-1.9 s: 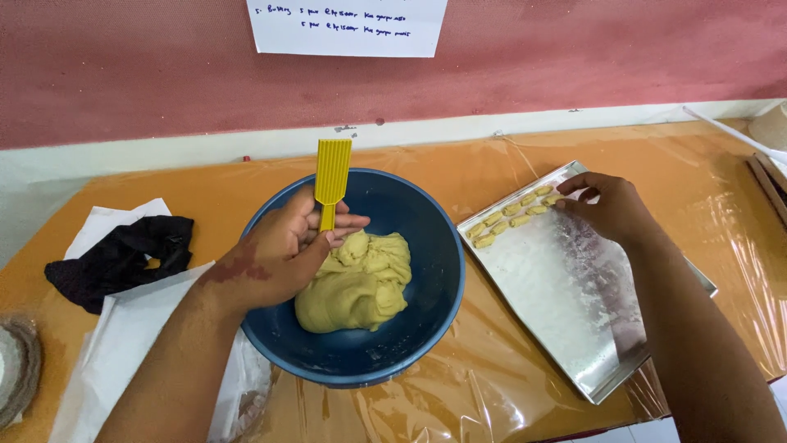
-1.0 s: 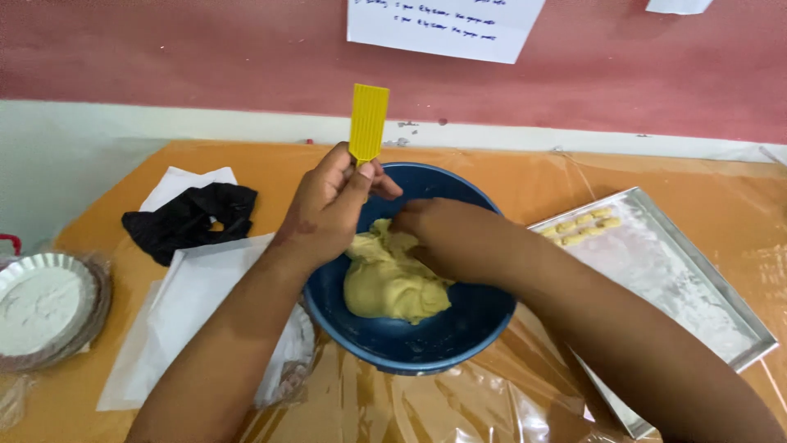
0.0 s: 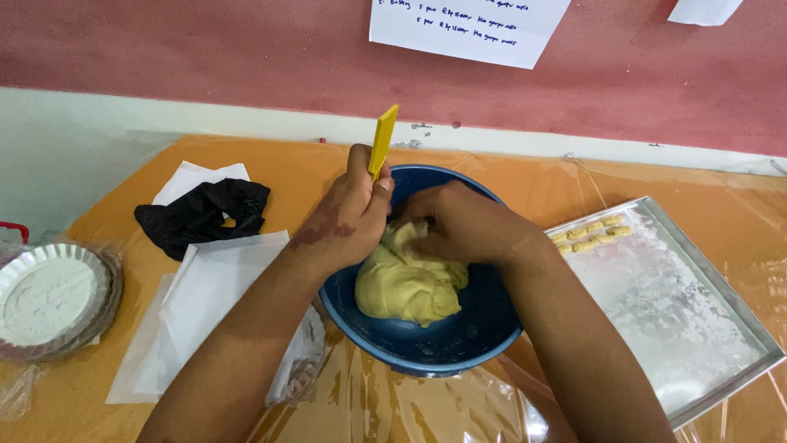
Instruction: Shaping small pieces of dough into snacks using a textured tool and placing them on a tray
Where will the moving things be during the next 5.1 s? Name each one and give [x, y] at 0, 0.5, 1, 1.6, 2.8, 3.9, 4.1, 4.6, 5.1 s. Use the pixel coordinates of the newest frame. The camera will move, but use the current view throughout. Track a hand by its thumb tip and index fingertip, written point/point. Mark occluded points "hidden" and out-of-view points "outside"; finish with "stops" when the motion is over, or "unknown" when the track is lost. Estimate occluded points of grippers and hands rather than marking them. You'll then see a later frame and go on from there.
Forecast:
yellow ridged plastic paddle: [382, 145] [397, 167] [403, 167] [407, 172] [400, 206] [399, 197] [397, 196] [409, 184] [401, 192]
small piece of yellow dough: [408, 233] [412, 226] [411, 214] [418, 205] [436, 197] [440, 188] stops
left hand: [381, 180]/[385, 175] [399, 226]/[394, 206] [418, 210]/[409, 189] [421, 196]/[428, 192] [403, 216]/[417, 193] [412, 196]/[424, 195] [405, 204]/[422, 198] [403, 191]/[414, 212] [406, 201]/[414, 211]
right hand: [409, 245]/[395, 229] [417, 219]/[399, 211] [418, 204]/[403, 192] [419, 201]/[413, 180] [412, 203]/[414, 180] [420, 190]/[437, 174] [422, 186]/[440, 169] [424, 186]/[448, 153] [423, 190]/[441, 160]

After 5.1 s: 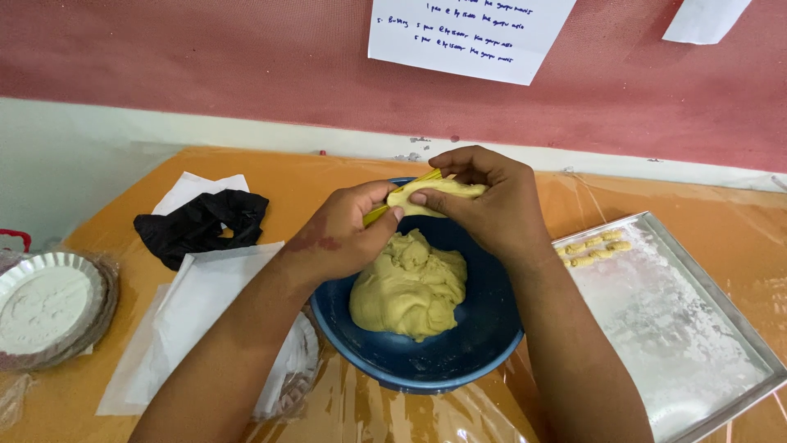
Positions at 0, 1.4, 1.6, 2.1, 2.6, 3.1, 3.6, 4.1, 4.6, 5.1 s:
yellow ridged plastic paddle: [393, 197] [386, 158] [397, 173] [396, 175] [399, 186] [409, 200] [417, 239] [401, 172] [398, 182] [404, 189]
small piece of yellow dough: [434, 193] [424, 204] [416, 207] [408, 209] [412, 206] [436, 163] [444, 179] [447, 174] [412, 193] [412, 195]
left hand: [398, 206]/[407, 216] [403, 198]/[399, 185] [399, 204]/[413, 171] [402, 197]/[414, 205] [400, 208]/[400, 225] [392, 225]/[399, 244] [418, 250]/[395, 269] [391, 190]/[405, 205] [388, 199]/[409, 204] [402, 192]/[405, 217]
right hand: [416, 195]/[434, 165] [412, 205]/[412, 187] [407, 208]/[405, 193] [410, 205]/[402, 187] [421, 195]/[416, 193] [445, 165]/[431, 145] [446, 163]/[432, 167] [428, 180]/[435, 161] [408, 198]/[411, 172] [416, 191]/[413, 165]

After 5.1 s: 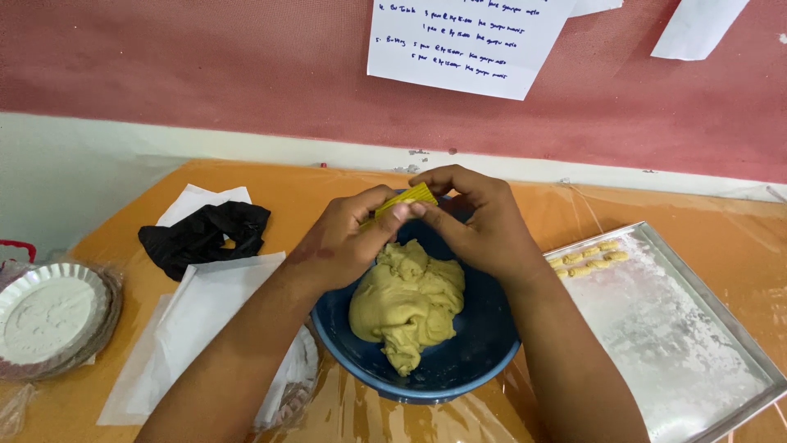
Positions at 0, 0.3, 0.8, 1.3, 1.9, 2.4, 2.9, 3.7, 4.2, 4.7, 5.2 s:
yellow ridged plastic paddle: [402, 201] [396, 208] [392, 216] [385, 215] [380, 219] [384, 219] [386, 223] [380, 221] [376, 220] [383, 220] [394, 200]
left hand: [400, 203]/[403, 228] [409, 211]/[404, 235] [412, 223]/[401, 231] [397, 201]/[398, 235] [403, 215]/[391, 234] [407, 215]/[397, 237] [405, 218]/[398, 237] [405, 218]/[394, 236] [396, 216]/[392, 229] [403, 215]/[400, 233] [387, 190]/[381, 186]
right hand: [414, 203]/[411, 177] [413, 204]/[409, 180] [415, 204]/[411, 197] [414, 199]/[405, 190] [420, 211]/[403, 185] [415, 208]/[405, 190] [417, 205]/[411, 204] [429, 196]/[407, 186] [424, 203]/[405, 179] [421, 204]/[410, 189] [422, 216]/[415, 191]

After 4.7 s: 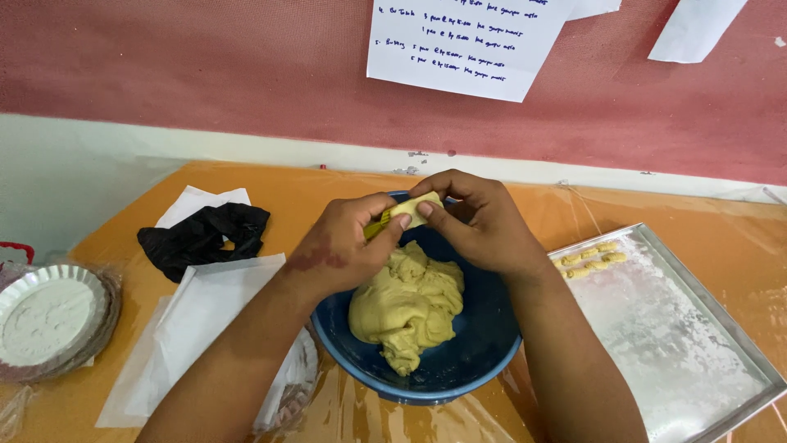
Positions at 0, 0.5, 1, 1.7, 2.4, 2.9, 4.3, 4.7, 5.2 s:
yellow ridged plastic paddle: [382, 221] [394, 201] [408, 191] [409, 196] [410, 201] [410, 201] [408, 201] [409, 204] [415, 206]
small piece of yellow dough: [414, 209] [414, 222] [413, 223] [408, 229] [411, 233] [412, 234] [410, 232] [405, 235] [408, 238]
left hand: [402, 216]/[400, 234] [387, 191]/[381, 188] [410, 220]/[412, 217] [402, 217]/[406, 209] [404, 225]/[405, 229] [413, 228]/[409, 220] [401, 212]/[405, 221] [402, 226]/[402, 220] [404, 234]/[404, 221]
right hand: [420, 205]/[410, 190] [421, 217]/[414, 192] [417, 215]/[415, 189] [414, 221]/[412, 195] [415, 213]/[410, 204] [416, 217]/[410, 207] [418, 207]/[410, 208] [413, 216]/[410, 213] [411, 216]/[418, 220]

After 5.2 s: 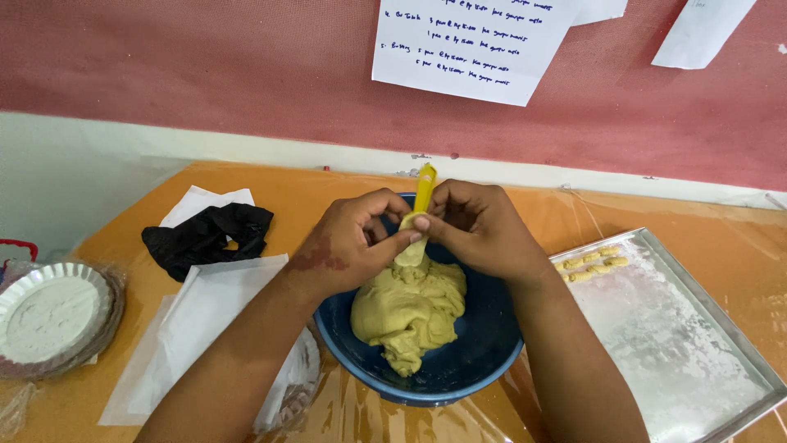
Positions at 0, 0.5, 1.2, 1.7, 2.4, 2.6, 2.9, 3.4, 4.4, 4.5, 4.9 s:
yellow ridged plastic paddle: [419, 208] [415, 196] [414, 170] [412, 161] [409, 198] [411, 204] [409, 204] [411, 208] [420, 202] stops
small piece of yellow dough: [412, 240] [415, 229] [414, 201] [414, 193] [413, 229] [417, 232] [416, 236] [410, 240] [415, 233] stops
left hand: [408, 235]/[408, 223] [406, 215]/[410, 217] [410, 219]/[411, 232] [409, 219]/[411, 232] [403, 208]/[409, 212] [404, 209]/[407, 222] [406, 211]/[404, 215] [407, 223]/[406, 222] stops
right hand: [415, 218]/[421, 222] [421, 209]/[413, 208] [420, 213]/[413, 199] [422, 216]/[419, 191] [415, 220]/[410, 215] [420, 212]/[414, 217] [418, 213]/[409, 220] [424, 214]/[415, 216] [421, 213]/[417, 212] [425, 215]/[420, 215] [424, 206]/[426, 212]

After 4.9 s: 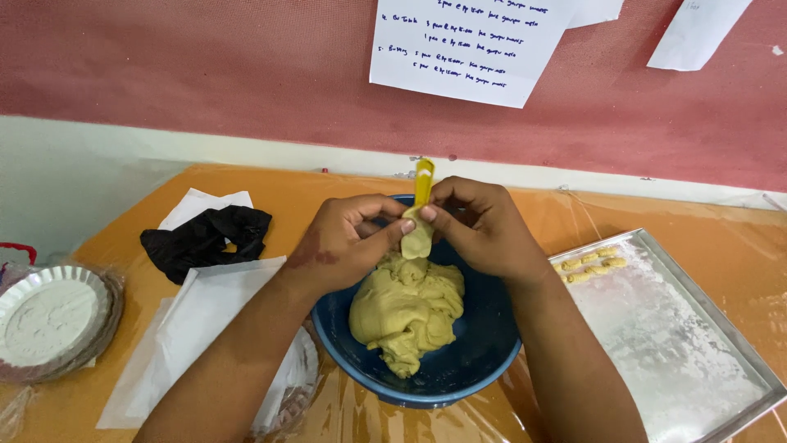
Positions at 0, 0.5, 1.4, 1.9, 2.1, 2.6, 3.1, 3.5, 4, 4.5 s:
yellow ridged plastic paddle: [421, 202] [409, 174] [395, 200] [397, 200] [397, 204] [390, 205] [386, 202] [389, 211] [388, 207] [375, 195]
small piece of yellow dough: [416, 234] [412, 204] [401, 222] [405, 227] [406, 229] [399, 237] [395, 236] [396, 244] [398, 241] [384, 228]
left hand: [405, 226]/[409, 224] [405, 222]/[409, 229] [404, 207]/[403, 204] [407, 212]/[405, 203] [411, 218]/[404, 211] [404, 213]/[402, 220] [401, 212]/[405, 217] [405, 217]/[401, 235] [405, 213]/[406, 227] [396, 198]/[409, 201]
right hand: [421, 208]/[423, 213] [417, 217]/[416, 210] [409, 247]/[414, 209] [417, 223]/[416, 206] [416, 215]/[419, 205] [411, 221]/[412, 214] [411, 226]/[410, 216] [414, 227]/[411, 222] [429, 200]/[424, 195] [433, 197]/[424, 203]

